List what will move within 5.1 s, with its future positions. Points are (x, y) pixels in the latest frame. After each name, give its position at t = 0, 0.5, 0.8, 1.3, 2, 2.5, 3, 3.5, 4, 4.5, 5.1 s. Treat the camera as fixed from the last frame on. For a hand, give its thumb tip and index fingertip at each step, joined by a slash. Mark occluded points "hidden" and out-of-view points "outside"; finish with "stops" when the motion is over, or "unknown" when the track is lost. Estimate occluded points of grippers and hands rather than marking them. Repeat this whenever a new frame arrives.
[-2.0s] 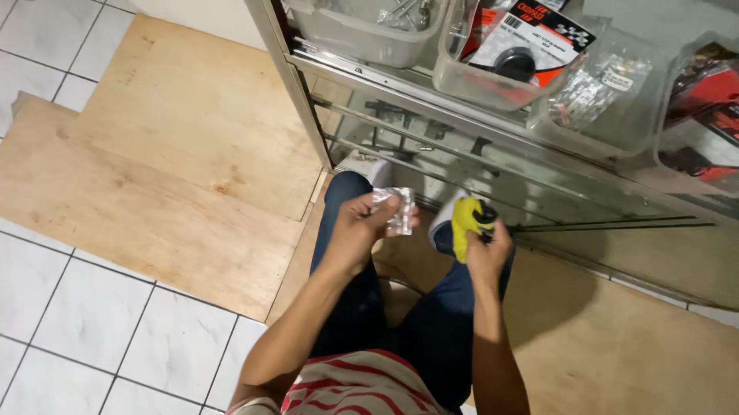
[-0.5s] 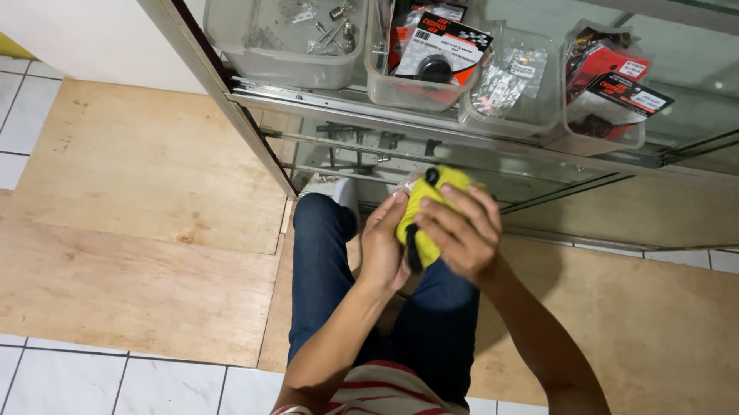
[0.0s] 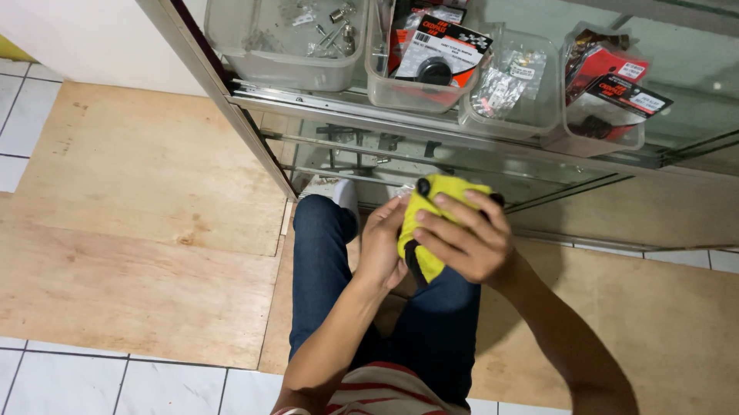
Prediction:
yellow cloth with black trim: (434, 224) (450, 211) (452, 182) (439, 213) (427, 232) (450, 197) (448, 200) (443, 211) (509, 307) (499, 319) (473, 337)
small clear plastic parts packet: (404, 193) (413, 211) (417, 218) (415, 209) (412, 195) (426, 172) (417, 170) (415, 172) (405, 184) (407, 184) (393, 182)
left hand: (404, 198)/(423, 194) (405, 208)/(424, 203) (406, 208)/(428, 201) (426, 239)/(440, 225) (403, 198)/(423, 195) (428, 187)/(447, 176) (419, 180)/(438, 170) (415, 177)/(439, 170) (388, 177)/(416, 164) (390, 176)/(417, 165) (373, 175)/(397, 161)
right hand: (432, 230)/(426, 222) (449, 223)/(441, 215) (461, 203)/(451, 188) (441, 223)/(434, 211) (443, 253)/(424, 229) (455, 210)/(443, 198) (444, 219)/(432, 208) (441, 221)/(429, 211) (474, 340)/(474, 311) (468, 378)/(459, 365) (323, 388)/(360, 366)

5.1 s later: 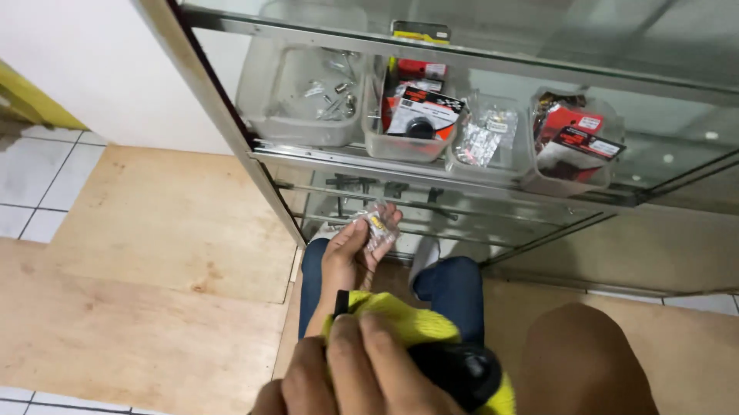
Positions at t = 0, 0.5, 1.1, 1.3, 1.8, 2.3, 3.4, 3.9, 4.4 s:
yellow cloth with black trim: (413, 340) (301, 263) (403, 237) (406, 230) (402, 242) (399, 241) (419, 213) (410, 261) (399, 273)
left hand: (360, 219)/(382, 207) (348, 220)/(363, 209) (368, 227)/(388, 216) (365, 224)/(383, 213) (367, 226)/(385, 224) (373, 240)/(389, 231) (355, 228)/(375, 220) (375, 237)/(387, 219) (371, 227)/(392, 219)
right hand: (291, 374)/(321, 359) (292, 316)/(266, 282) (402, 251)/(387, 241) (407, 238)/(390, 229) (398, 254)/(385, 247) (398, 255)/(384, 244) (430, 217)/(421, 194) (419, 263)/(404, 241) (414, 271)/(392, 253)

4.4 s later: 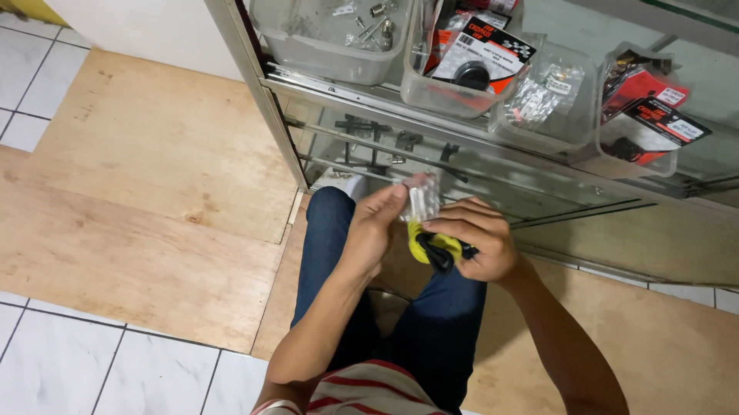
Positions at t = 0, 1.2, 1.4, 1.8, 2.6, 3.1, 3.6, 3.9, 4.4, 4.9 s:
yellow cloth with black trim: (436, 247) (480, 179) (464, 206) (438, 279) (473, 234) (445, 281) (433, 277) (437, 225) (478, 242) (463, 292)
small clear plastic parts packet: (420, 198) (429, 218) (423, 217) (422, 205) (428, 214) (420, 208) (425, 207) (426, 209) (427, 213) (419, 208)
left hand: (408, 192)/(431, 182) (409, 203)/(439, 196) (411, 203)/(439, 199) (404, 193)/(431, 186) (413, 199)/(437, 195) (407, 194)/(433, 189) (409, 191)/(436, 186) (422, 200)/(446, 195) (413, 197)/(439, 195) (403, 190)/(432, 187)
right hand: (452, 244)/(431, 224) (475, 189)/(472, 177) (461, 216)/(458, 200) (463, 287)/(442, 272) (487, 279)/(480, 225) (446, 288)/(447, 279) (445, 285)/(443, 271) (445, 242)/(449, 226) (474, 281)/(489, 234) (463, 306)/(471, 283)

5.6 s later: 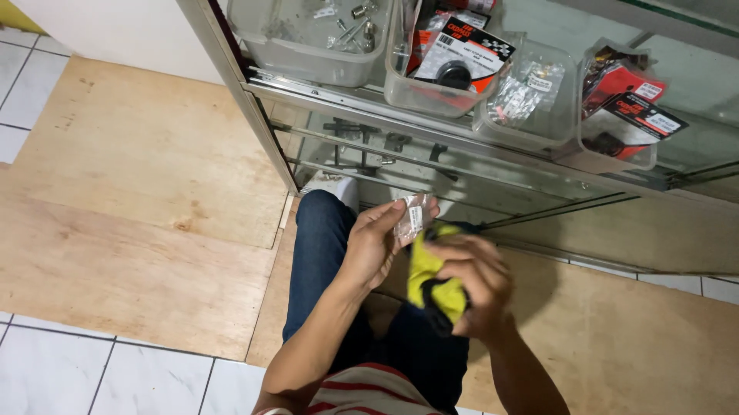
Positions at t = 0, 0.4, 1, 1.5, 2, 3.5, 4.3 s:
yellow cloth with black trim: (435, 280) (415, 266) (413, 261) (422, 241) (428, 238) (463, 247) (438, 231)
small clear plastic parts packet: (413, 218) (417, 211) (404, 208) (416, 193) (416, 193) (422, 203) (411, 215)
left hand: (399, 201)/(426, 199) (401, 203)/(426, 197) (387, 199)/(412, 188) (403, 184)/(427, 184) (406, 190)/(432, 185) (409, 185)/(433, 186) (413, 195)/(429, 194)
right hand: (421, 292)/(443, 272) (412, 273)/(421, 266) (410, 271)/(422, 258) (419, 253)/(424, 250) (416, 254)/(429, 244) (446, 253)/(468, 243) (441, 248)/(443, 239)

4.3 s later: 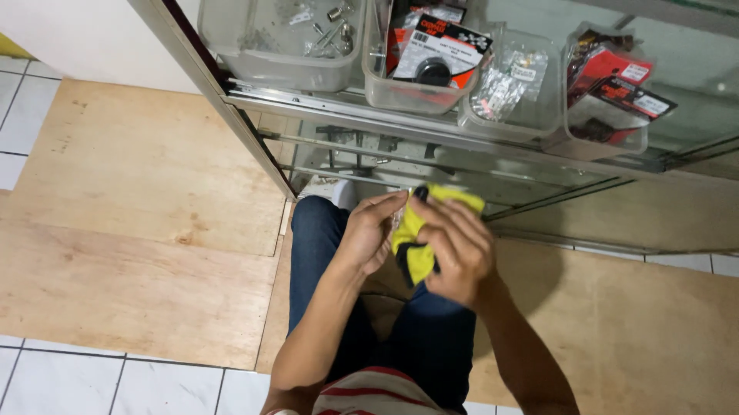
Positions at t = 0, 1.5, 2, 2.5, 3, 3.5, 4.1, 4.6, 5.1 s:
yellow cloth with black trim: (424, 231) (426, 264) (413, 252) (428, 228) (459, 248) (425, 260) (445, 245) (441, 246) (429, 246)
small clear plastic parts packet: (400, 216) (421, 190) (415, 194) (414, 186) (421, 200) (423, 215) (453, 198) (451, 200) (438, 199)
left hand: (400, 196)/(416, 194) (406, 176)/(431, 170) (400, 179)/(428, 173) (411, 186)/(430, 181) (408, 184)/(436, 178) (365, 205)/(361, 183) (338, 276)/(329, 272) unknown
right hand: (428, 248)/(429, 239) (433, 273)/(437, 259) (409, 267)/(419, 250) (418, 244)/(434, 233) (475, 246)/(479, 211) (439, 251)/(429, 223) (461, 239)/(460, 209) (462, 239)/(460, 209) (454, 235)/(453, 208)

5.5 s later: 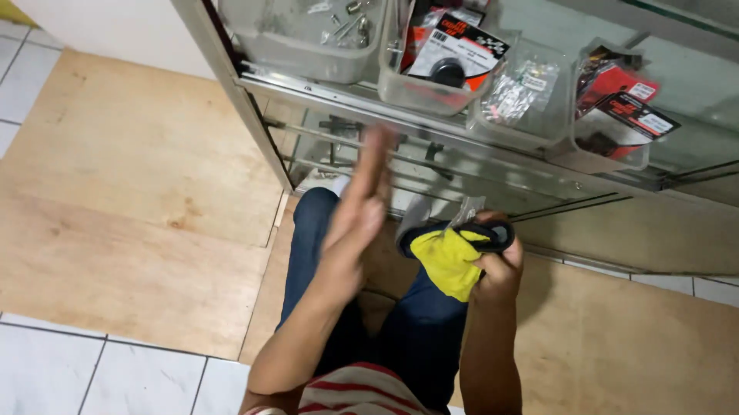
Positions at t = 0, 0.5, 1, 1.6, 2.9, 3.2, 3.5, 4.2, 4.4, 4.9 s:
yellow cloth with black trim: (453, 256) (441, 251) (412, 240) (454, 225) (459, 205) (438, 255) (479, 198) (450, 234) (438, 245) (462, 231)
small clear plastic parts packet: (468, 210) (424, 202) (417, 201) (408, 200) (418, 214) (427, 199) (431, 226) (411, 212) (411, 205) (421, 217)
left hand: (375, 209)/(375, 143) (413, 196)/(436, 199) (408, 204)/(431, 191) (417, 214)/(436, 196) (411, 213)/(429, 195) (419, 224)/(438, 204) (423, 223)/(443, 208) (421, 228)/(439, 210) (418, 218)/(439, 204) (413, 206)/(434, 193)
right hand: (475, 255)/(479, 219) (460, 245)/(448, 218) (424, 249)/(427, 237) (456, 235)/(455, 234) (467, 223)/(458, 211) (441, 258)/(435, 253) (477, 221)/(477, 214) (454, 241)/(457, 230) (435, 258)/(440, 248) (460, 256)/(478, 227)

